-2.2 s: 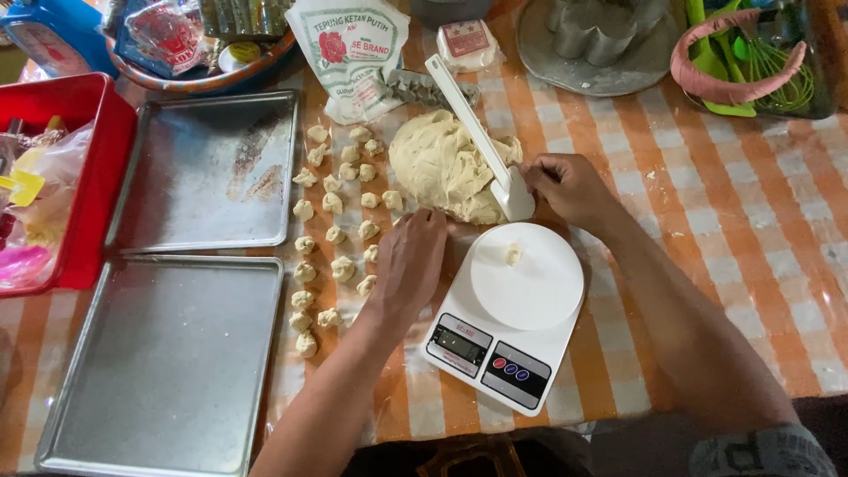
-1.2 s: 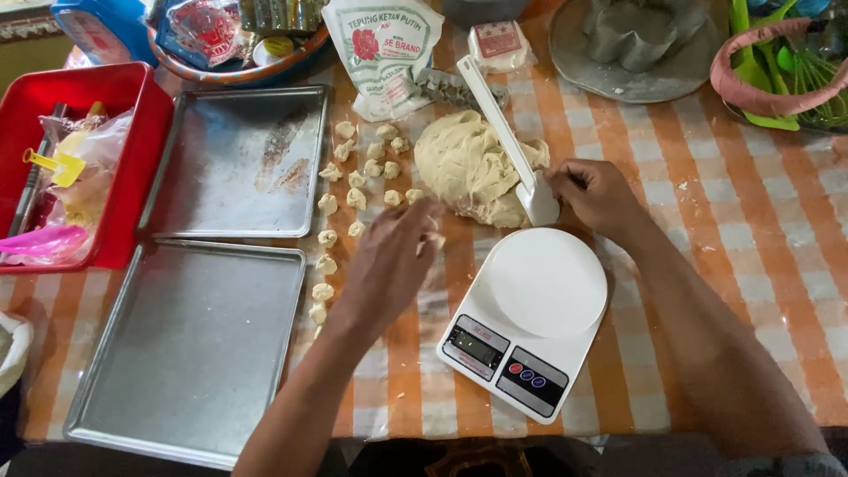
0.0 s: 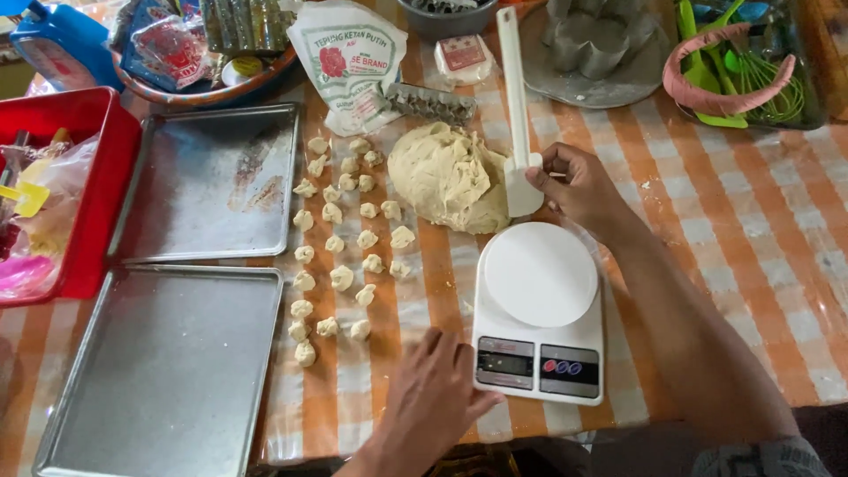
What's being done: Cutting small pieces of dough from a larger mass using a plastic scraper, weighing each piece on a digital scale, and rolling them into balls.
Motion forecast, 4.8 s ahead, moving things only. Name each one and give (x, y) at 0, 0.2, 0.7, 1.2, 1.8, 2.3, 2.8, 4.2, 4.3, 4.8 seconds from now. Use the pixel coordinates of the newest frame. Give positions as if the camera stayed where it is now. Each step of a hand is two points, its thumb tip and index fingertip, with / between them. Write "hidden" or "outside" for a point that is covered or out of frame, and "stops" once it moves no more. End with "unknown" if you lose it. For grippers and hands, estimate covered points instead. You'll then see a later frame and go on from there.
white plastic spatula: (518, 117) (518, 115) (560, 100) (533, 89) (504, 121) (496, 160) (482, 167) (434, 154) (436, 155) (445, 161)
left hand: (502, 395)/(468, 359) (507, 393)/(471, 349) (465, 241)/(437, 243) (457, 208)/(449, 215) (445, 234)/(440, 246) (443, 236)/(439, 243) (432, 254)/(432, 245) (435, 209)/(440, 188) (436, 212)/(448, 192) (456, 244)/(446, 243)
right hand: (527, 170)/(539, 180) (527, 171)/(545, 179) (517, 170)/(522, 160) (492, 153)/(511, 127) (461, 184)/(480, 197) (454, 209)/(477, 215) (464, 222)/(490, 227) (454, 231)/(452, 215) (448, 223)/(454, 206) (525, 219)/(517, 213)

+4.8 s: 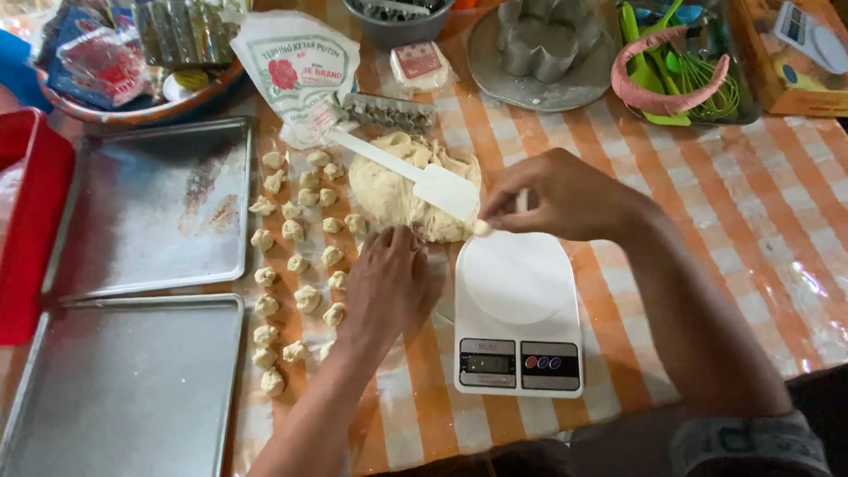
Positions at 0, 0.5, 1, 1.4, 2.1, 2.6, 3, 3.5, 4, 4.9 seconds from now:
white plastic spatula: (407, 172) (407, 172) (407, 172) (407, 172) (407, 172) (407, 172) (407, 172) (407, 172) (411, 151) (454, 146)
small dough piece: (481, 228) (513, 260) (513, 260) (513, 260) (513, 260) (509, 257) (368, 315) hidden hidden hidden
left hand: (425, 255)/(415, 254) (426, 257)/(419, 250) (431, 256)/(418, 255) (430, 257)/(419, 256) (455, 249)/(448, 251) (510, 268)/(502, 256) (367, 320)/(363, 322) (384, 307)/(381, 296) (442, 233)/(405, 229) (412, 249)/(410, 255)
right hand: (492, 227)/(484, 221) (534, 237)/(515, 241) (518, 207)/(512, 201) (523, 209)/(514, 203) (522, 216)/(516, 214) (508, 207)/(506, 208) (505, 210)/(505, 215) (476, 177)/(484, 177) (444, 185)/(449, 168) (423, 210)/(445, 219)

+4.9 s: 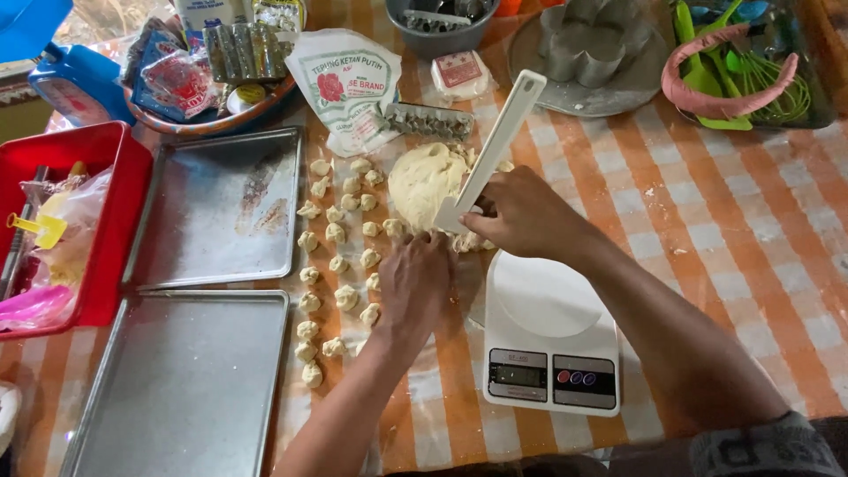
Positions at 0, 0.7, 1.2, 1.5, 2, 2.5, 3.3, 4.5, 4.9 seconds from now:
white plastic spatula: (490, 154) (471, 182) (466, 183) (480, 172) (469, 202) (497, 162) (490, 117) (442, 182) (442, 182)
left hand: (446, 254)/(445, 260) (435, 275)/(438, 273) (437, 274)/(440, 278) (450, 274)/(434, 273) (452, 271)/(440, 273) (434, 271)/(432, 247) (449, 249)/(441, 251) (441, 240)/(436, 233) (450, 234)/(440, 251)
right hand: (457, 216)/(479, 225) (448, 239)/(486, 249) (445, 240)/(484, 248) (446, 233)/(488, 241) (439, 252)/(484, 256) (469, 235)/(499, 235) (491, 195)/(497, 177) (478, 208)/(473, 185) (471, 195)/(469, 176)

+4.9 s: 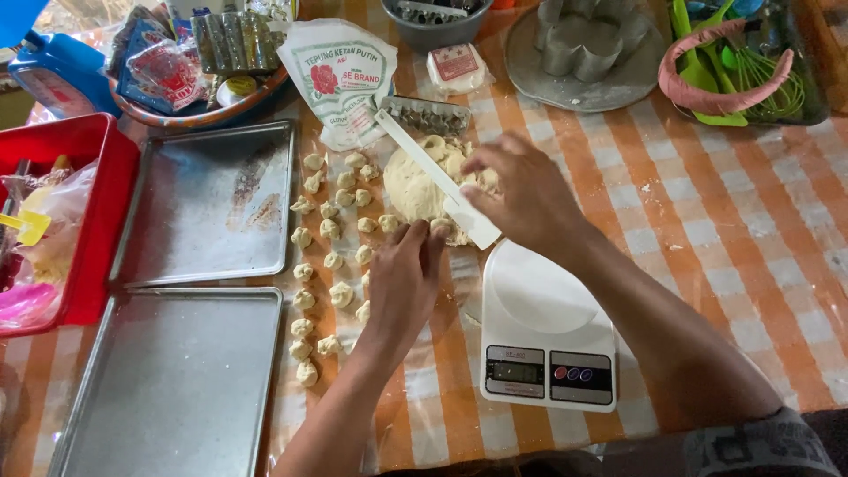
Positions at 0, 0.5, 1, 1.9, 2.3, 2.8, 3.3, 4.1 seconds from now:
small dough piece: (441, 228) (454, 218) (551, 262) (557, 269) (557, 269) (558, 274) (407, 312) (307, 402)
left hand: (447, 230)/(437, 248) (438, 226)/(440, 247) (441, 268)/(433, 258) (452, 269)/(440, 262) (454, 270)/(440, 261) (567, 282)/(553, 260) (439, 306)/(436, 286) (308, 418)/(308, 408)
right hand: (469, 191)/(466, 171) (460, 223)/(451, 209) (555, 269)/(553, 259) (556, 226)/(557, 231) (553, 225)/(554, 230) (557, 222)/(558, 228) (561, 217)/(557, 218) (554, 214)/(558, 222)

